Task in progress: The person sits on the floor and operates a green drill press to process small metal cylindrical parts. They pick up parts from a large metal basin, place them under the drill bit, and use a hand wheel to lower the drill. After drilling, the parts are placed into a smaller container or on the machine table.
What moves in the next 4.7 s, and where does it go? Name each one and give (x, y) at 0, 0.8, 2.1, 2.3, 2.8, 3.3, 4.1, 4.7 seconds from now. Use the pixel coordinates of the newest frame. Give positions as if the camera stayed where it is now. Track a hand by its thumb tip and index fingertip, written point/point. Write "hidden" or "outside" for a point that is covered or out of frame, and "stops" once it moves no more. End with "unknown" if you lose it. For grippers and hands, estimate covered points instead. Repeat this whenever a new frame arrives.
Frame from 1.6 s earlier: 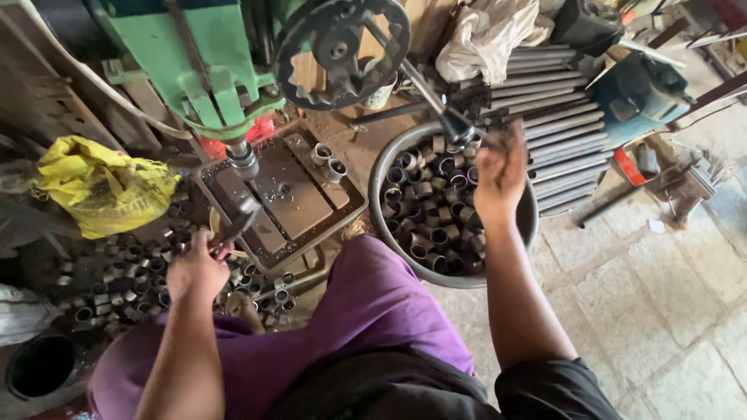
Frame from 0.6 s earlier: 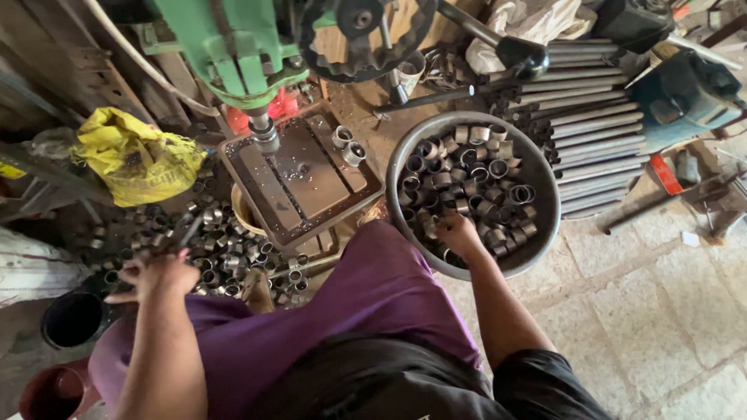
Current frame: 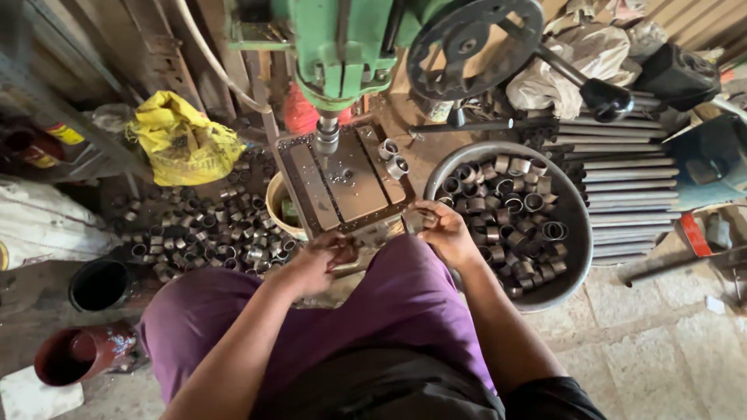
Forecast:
red-handled pliers: (356, 240) (337, 237) (302, 201) stops
black hand wheel with feed levers: (468, 45) (468, 45) (474, 63) (474, 61) (472, 61) (481, 62) (488, 62) (488, 62)
short metal sleeve: (413, 220) (362, 219) (321, 181) stops
left hand: (324, 278)/(352, 255) (306, 256)/(313, 240) (289, 215)/(278, 204) (282, 218)/(278, 204) (290, 213)/(276, 205) stops
right hand: (422, 238)/(416, 204) (411, 222)/(414, 189) (504, 126)/(499, 125) (489, 124)/(482, 122) (476, 120)/(479, 134) (474, 123)/(479, 135) (471, 121)/(474, 132) (475, 118)/(469, 131)

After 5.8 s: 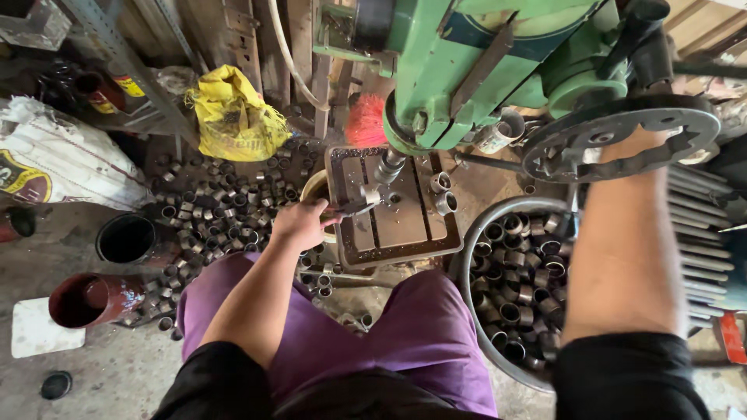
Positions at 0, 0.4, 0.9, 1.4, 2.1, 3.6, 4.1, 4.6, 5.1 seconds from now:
red-handled pliers: (348, 210) (346, 209) (347, 209) (350, 208) (351, 205) (338, 246) (393, 261) (387, 254) (354, 212)
black hand wheel with feed levers: (602, 136) (596, 134) (596, 131) (590, 122) (608, 112) (608, 112) (608, 112) (608, 112) (616, 127)
short metal sleeve: hidden hidden hidden hidden hidden hidden (477, 256) (419, 243) (375, 198)
left hand: (325, 223)/(323, 210) (324, 221)/(320, 211) (333, 219)/(323, 210) (329, 218)/(325, 205) (340, 217)/(326, 206) (311, 261)/(322, 250) (370, 272)/(382, 266) (352, 269)/(374, 261) (344, 220)/(335, 208)
right hand: (609, 56)/(596, 57) (599, 125)/(596, 118) (578, 194)/(575, 186) (554, 181)/(554, 185) (706, 243)/outside (597, 289)/(607, 290) (478, 269)/(491, 248) (427, 257)/(433, 231) (720, 215)/(735, 196)

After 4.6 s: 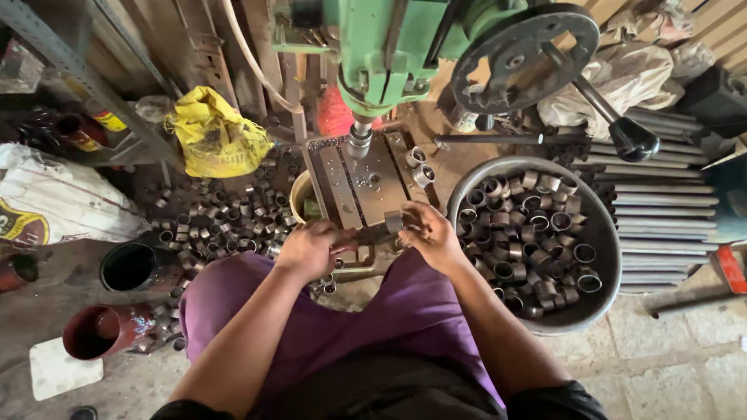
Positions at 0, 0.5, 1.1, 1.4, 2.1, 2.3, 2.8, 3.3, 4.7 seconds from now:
red-handled pliers: (364, 234) (332, 202) stops
black hand wheel with feed levers: (516, 61) (519, 71) (532, 78) (532, 81) (522, 77) (522, 79) (518, 75) (517, 75) (525, 82)
short metal sleeve: (393, 220) (350, 187) (351, 184) stops
left hand: (332, 253)/(353, 243) (323, 211)/(314, 201) stops
right hand: (404, 234)/(407, 209) (620, 132)/(633, 115) (542, 143)/(538, 132) (541, 148)/(540, 134) (520, 142)/(523, 142) (520, 142)/(524, 140) (517, 138)/(521, 133) (515, 136)/(517, 132) (535, 106)/(518, 120)

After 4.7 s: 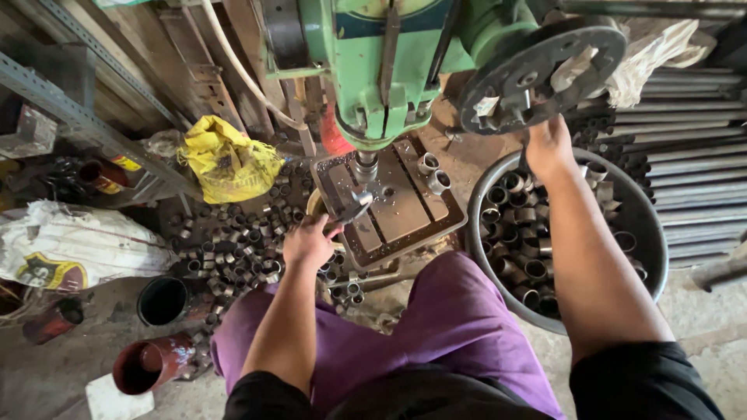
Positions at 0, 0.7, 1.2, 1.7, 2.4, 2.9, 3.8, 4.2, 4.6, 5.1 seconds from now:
red-handled pliers: (345, 217) (346, 215) (344, 215) (344, 217) (344, 218) (350, 213) (283, 233) (243, 258) (267, 239) (389, 258)
short metal sleeve: (363, 197) (363, 197) (362, 196) (361, 198) (361, 199) (365, 195) (300, 218) hidden hidden hidden
short metal sleeve: hidden hidden hidden hidden hidden hidden hidden (586, 285) (582, 278) (475, 245)
left hand: (338, 227)/(328, 220) (336, 230)/(327, 221) (337, 226)/(325, 216) (334, 232)/(324, 222) (337, 230)/(325, 225) (337, 229)/(321, 218) (270, 262)/(263, 250) (258, 276)/(257, 265) (265, 271)/(268, 256) (361, 279)/(378, 271)
right hand: (542, 100)/(526, 116) (621, 1)/outside (553, 134)/(550, 135) (547, 136)/(543, 137) (532, 136)/(534, 139) (649, 133)/outside (617, 235)/(621, 227) (578, 284)/(586, 269) (572, 281)/(592, 266) (477, 265)/(476, 233)

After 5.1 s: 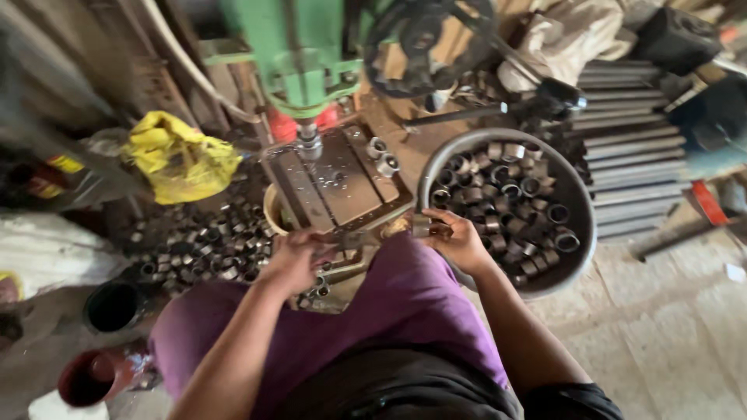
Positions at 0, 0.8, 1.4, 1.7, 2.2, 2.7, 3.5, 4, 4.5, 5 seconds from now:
red-handled pliers: (341, 241) (345, 238) (337, 237) (300, 211) stops
black hand wheel with feed levers: (423, 39) (423, 39) (423, 39) (423, 39) (455, 65) (451, 62) (443, 58) (447, 59) (449, 60) (466, 71)
short metal sleeve: (421, 225) (372, 222) (360, 218) (313, 192) stops
left hand: (314, 264)/(330, 255) (307, 264)/(320, 247) (307, 256)/(318, 244) (292, 225)/(275, 218) (295, 221)/(280, 220) (295, 222)/(278, 210) (298, 218)/(278, 216) stops
right hand: (424, 243)/(422, 214) (379, 237)/(375, 209) (372, 230)/(370, 202) (398, 206)/(397, 179) (513, 119)/(535, 115) (469, 121)/(475, 115) (464, 112)/(470, 135) (460, 113)/(462, 132) (458, 113)/(459, 129) (476, 35)/(467, 40)

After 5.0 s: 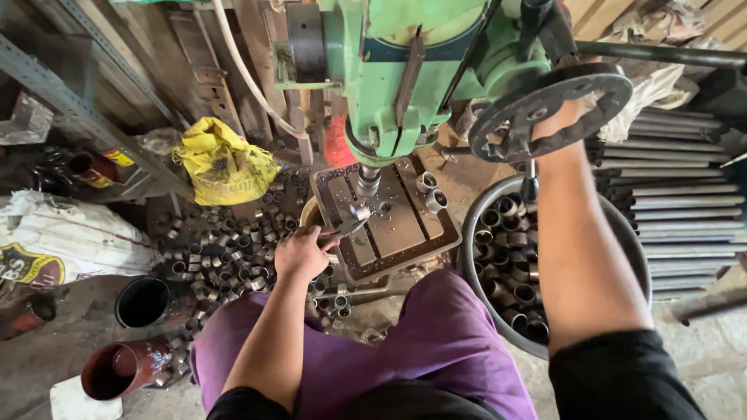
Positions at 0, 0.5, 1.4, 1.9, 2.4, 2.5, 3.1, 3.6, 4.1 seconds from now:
red-handled pliers: (343, 229) (342, 228) (340, 229) (342, 230) (335, 227) (333, 225) (230, 270) (332, 253) (384, 264)
short metal sleeve: hidden hidden hidden hidden hidden hidden hidden (509, 243) (411, 244)
left hand: (337, 239)/(324, 234) (336, 239)/(316, 236) (335, 241)/(315, 235) (330, 244)/(318, 236) (317, 245)/(309, 229) (311, 248)/(307, 232) (261, 273)/(230, 260) (310, 286)/(323, 274) (354, 289)/(377, 278)
right hand: (550, 75)/(537, 78) (621, 47)/(585, 17) (551, 147)/(554, 115) (629, 152)/(666, 126) (624, 221)/(725, 185) (641, 233)/(713, 208) (565, 262)/(562, 256) (515, 255)/(518, 239) (423, 257)/(425, 242)

